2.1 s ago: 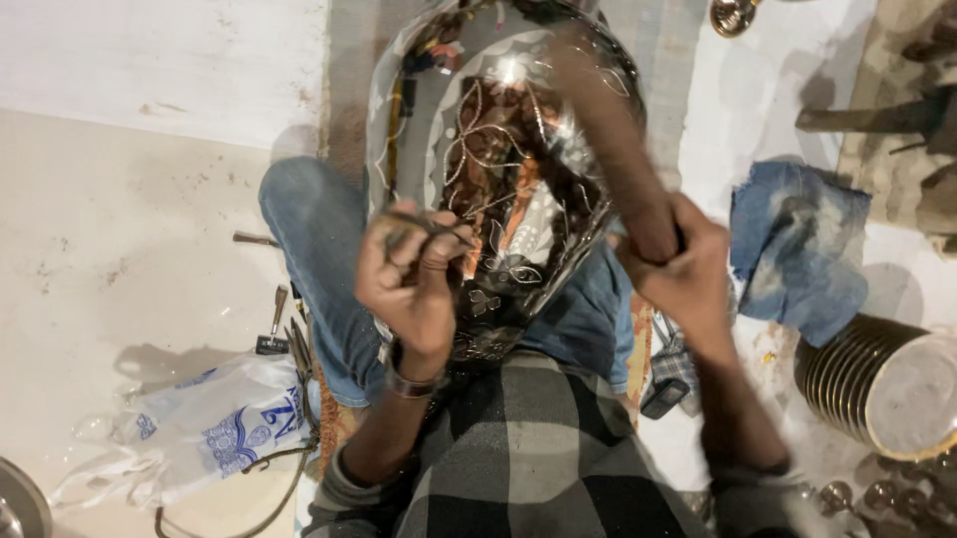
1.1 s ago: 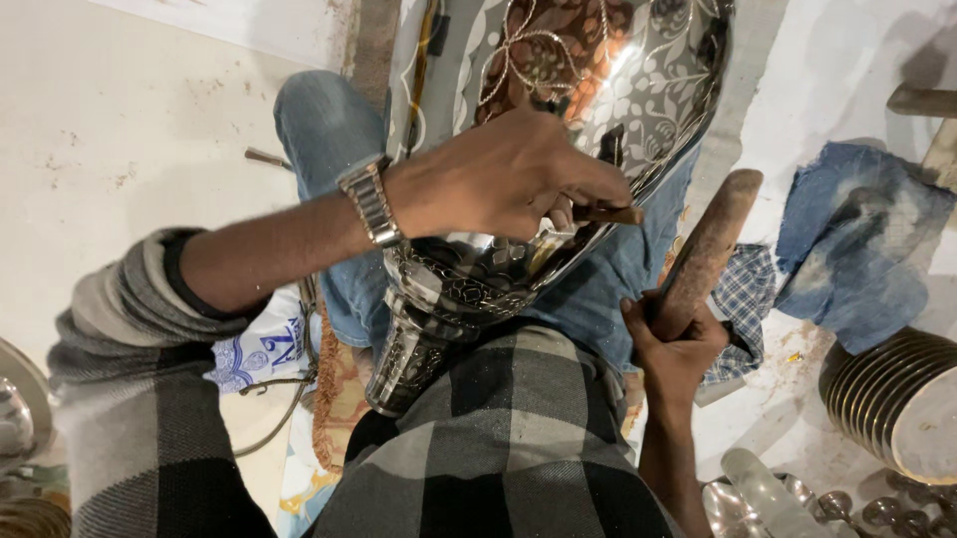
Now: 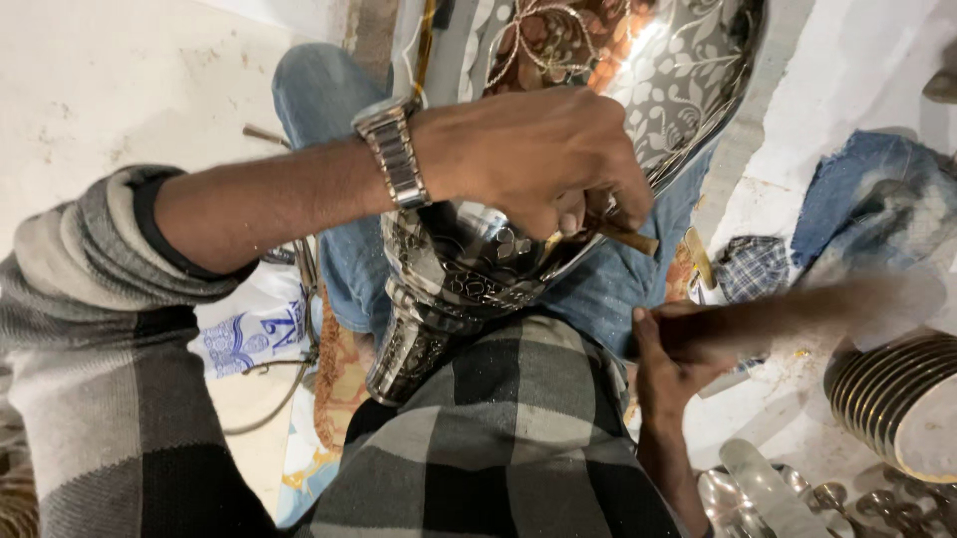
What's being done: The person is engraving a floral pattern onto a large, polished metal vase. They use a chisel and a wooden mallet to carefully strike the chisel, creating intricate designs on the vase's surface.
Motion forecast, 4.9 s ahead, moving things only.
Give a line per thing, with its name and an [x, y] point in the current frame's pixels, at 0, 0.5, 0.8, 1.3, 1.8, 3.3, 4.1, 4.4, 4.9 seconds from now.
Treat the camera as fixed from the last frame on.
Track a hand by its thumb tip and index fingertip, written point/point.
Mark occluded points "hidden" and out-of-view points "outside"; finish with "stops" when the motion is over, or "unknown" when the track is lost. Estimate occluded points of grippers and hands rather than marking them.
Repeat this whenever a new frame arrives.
wooden mallet stick: [778, 318] [715, 301] [721, 350] [690, 318] [750, 389] [638, 339] [698, 321] [673, 364] [683, 353]
small metal chisel: [621, 235] [612, 248] [609, 256] [599, 263] [595, 270] [568, 294] [593, 286] [581, 304] [576, 302]
left hand: [565, 206]/[620, 205] [557, 221]/[626, 221] [547, 215]/[613, 225] [562, 222]/[602, 238] [568, 228]/[602, 244] [563, 267]/[579, 280] [562, 248]/[598, 261] [555, 248]/[572, 257] [544, 240]/[539, 247]
right hand: [647, 311]/[661, 318] [632, 321]/[647, 320] [630, 321]/[648, 325] [620, 311]/[630, 330] [653, 317]/[668, 329] [638, 313]/[645, 322] [617, 318]/[636, 315] [639, 314]/[634, 317] [628, 313]/[637, 317]

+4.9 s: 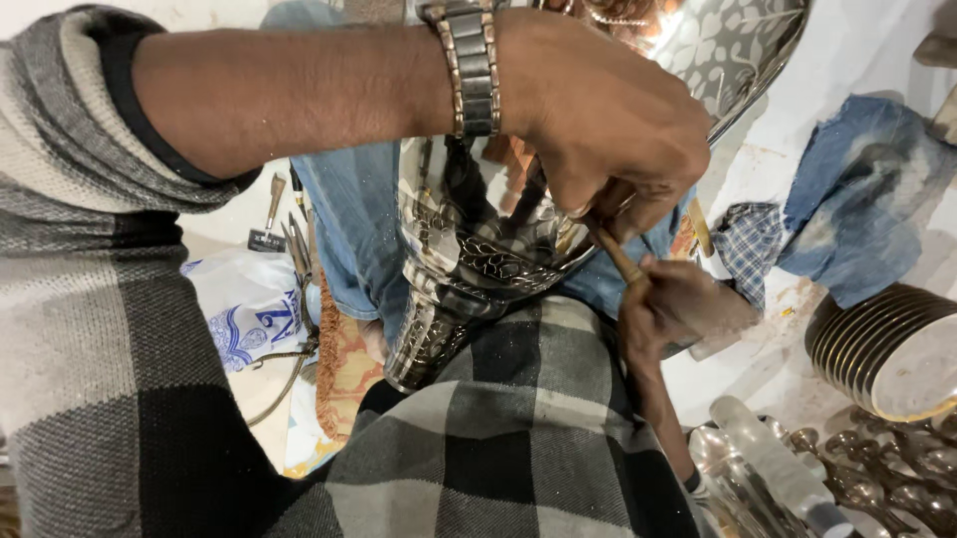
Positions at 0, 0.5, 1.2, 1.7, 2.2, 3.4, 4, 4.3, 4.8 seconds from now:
wooden mallet stick: [703, 306] [693, 341] [705, 304] [722, 342] [689, 231] [760, 409] [735, 366] [695, 312] [717, 315]
small metal chisel: [613, 251] [607, 246] [607, 238] [610, 231] [642, 209] [656, 255] [644, 252] [652, 250] [657, 248]
left hand: [575, 181]/[569, 190] [589, 199]/[601, 210] [582, 193]/[602, 202] [584, 173]/[602, 188] [607, 171]/[636, 187] [629, 200]/[651, 234] [634, 211]/[656, 216] [603, 178]/[609, 180] [607, 190]/[629, 198]
right hand: [642, 268]/[653, 271] [663, 264]/[670, 279] [665, 257]/[659, 277] [672, 258]/[682, 273] [642, 264]/[657, 264] [687, 266]/[709, 281] [659, 250]/[661, 257] stops

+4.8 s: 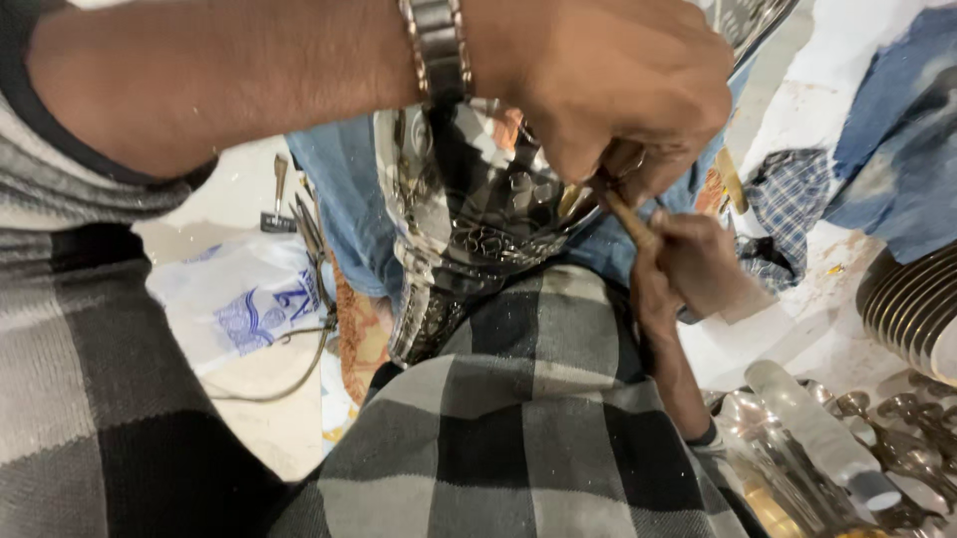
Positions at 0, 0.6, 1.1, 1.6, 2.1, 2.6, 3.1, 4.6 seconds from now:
wooden mallet stick: [715, 281] [728, 266] [784, 312] [790, 218] [810, 252] [752, 209] [866, 233] outside
small metal chisel: [627, 218] [624, 211] [630, 197] [637, 164] [637, 150] [631, 136] [618, 125] [433, 4]
left hand: [573, 160]/[596, 167] [600, 164]/[614, 168] [591, 136]/[612, 151] [581, 117]/[632, 130] [564, 117]/[618, 117] [556, 121]/[601, 114] [545, 107]/[602, 114] [459, 25]/outside
right hand: [656, 217]/[664, 223] [672, 218]/[683, 226] [681, 217]/[694, 230] [692, 211]/[714, 214] [674, 206]/[671, 236] [688, 207]/[696, 215] [700, 224]/[724, 223] [736, 135]/[803, 25]

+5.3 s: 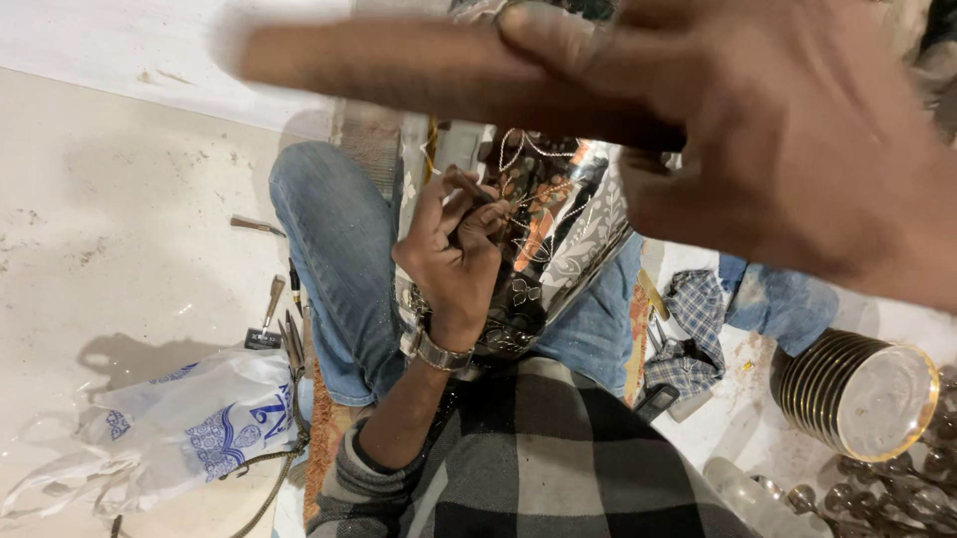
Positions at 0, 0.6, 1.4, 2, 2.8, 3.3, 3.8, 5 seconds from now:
wooden mallet stick: [456, 82] [519, 105] [784, 151] [727, 290] [558, 96] [554, 105] [520, 82] [578, 117]
small metal chisel: [476, 188] [508, 189] [552, 198] [589, 236] [486, 187] [482, 185] [498, 197] [490, 186]
left hand: [466, 213]/[469, 170] [490, 212]/[500, 167] [523, 211]/[562, 194] [540, 238]/[601, 221] [483, 203]/[486, 170] [496, 203]/[479, 161] [489, 213]/[500, 175] [494, 204]/[481, 158]
right hand: [630, 127]/[527, 20] [674, 141]/[612, 73] [724, 261]/[791, 223] [668, 345]/[702, 324] [694, 135]/[613, 66] [640, 201]/[621, 112] [678, 163]/[627, 73] [719, 178]/[665, 95]

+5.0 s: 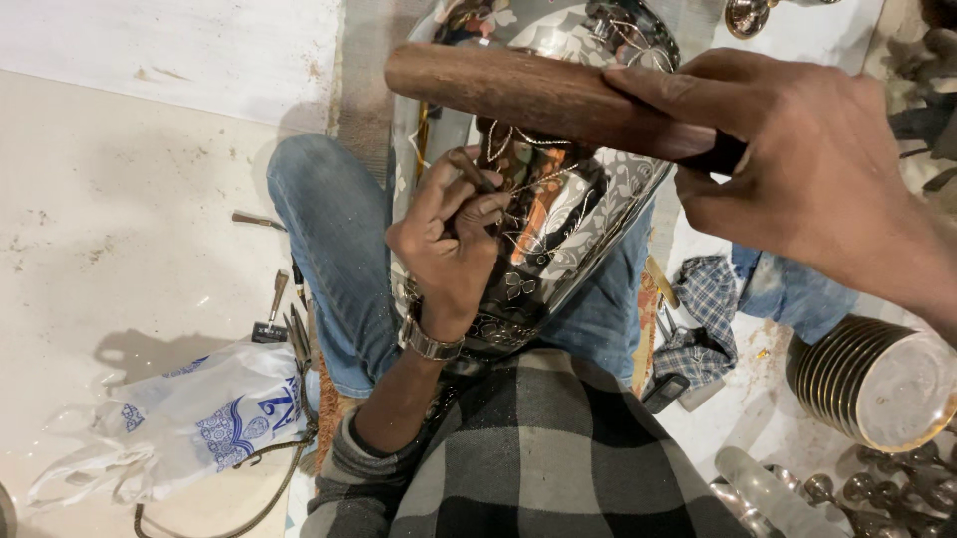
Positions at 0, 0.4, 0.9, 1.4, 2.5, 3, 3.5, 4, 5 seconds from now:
wooden mallet stick: [561, 102] [532, 103] [542, 66] [501, 143] [548, 110] [657, 194] [647, 128] [618, 125] [644, 251]
small metal chisel: [476, 175] [486, 177] [496, 185] [481, 196] [437, 188] [516, 151] [522, 154] [536, 166] [582, 207]
left hand: [482, 193]/[465, 146] [479, 202]/[477, 149] [480, 198]/[493, 172] [477, 210]/[478, 193] [468, 193]/[452, 165] [487, 179]/[516, 119] [499, 185]/[521, 124] [498, 180]/[537, 144] [523, 189]/[589, 193]
right hand: [707, 161]/[648, 75] [685, 142]/[614, 61] [682, 139]/[607, 45] [683, 161]/[554, 98] [728, 159]/[663, 93] [621, 278]/[646, 226] [724, 201]/[712, 181] [700, 229]/[683, 132] [639, 335]/[685, 272]

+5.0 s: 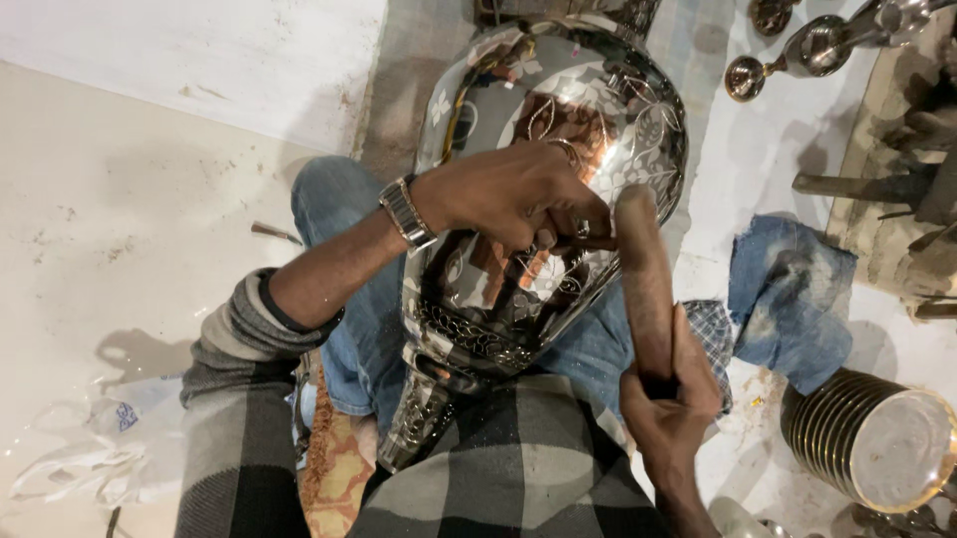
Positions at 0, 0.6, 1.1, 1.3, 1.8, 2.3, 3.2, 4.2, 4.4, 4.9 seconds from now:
wooden mallet stick: [646, 287] [668, 284] [710, 309] [710, 315] [674, 256] [724, 114] [553, 81] [670, 295] [695, 280] [589, 100]
small metal chisel: [591, 242] [591, 228] [589, 244] [587, 244] [557, 209] [537, 198] [492, 180] [573, 229] [568, 227] [493, 175]
left hand: [538, 223]/[598, 230] [544, 215]/[599, 215] [552, 226]/[584, 239] [553, 226]/[583, 235] [523, 226]/[572, 205] [509, 216]/[540, 182] [496, 192]/[488, 151] [516, 217]/[575, 221] [532, 212]/[581, 216] [497, 203]/[494, 160]
right hand: [638, 367]/[684, 308] [626, 363]/[678, 312] [645, 358]/[698, 329] [650, 355]/[686, 344] [678, 352]/[708, 283] [741, 249]/[768, 144] [649, 165]/[625, 86] [635, 356]/[682, 308] [664, 334]/[692, 304] [707, 138]/[691, 126]

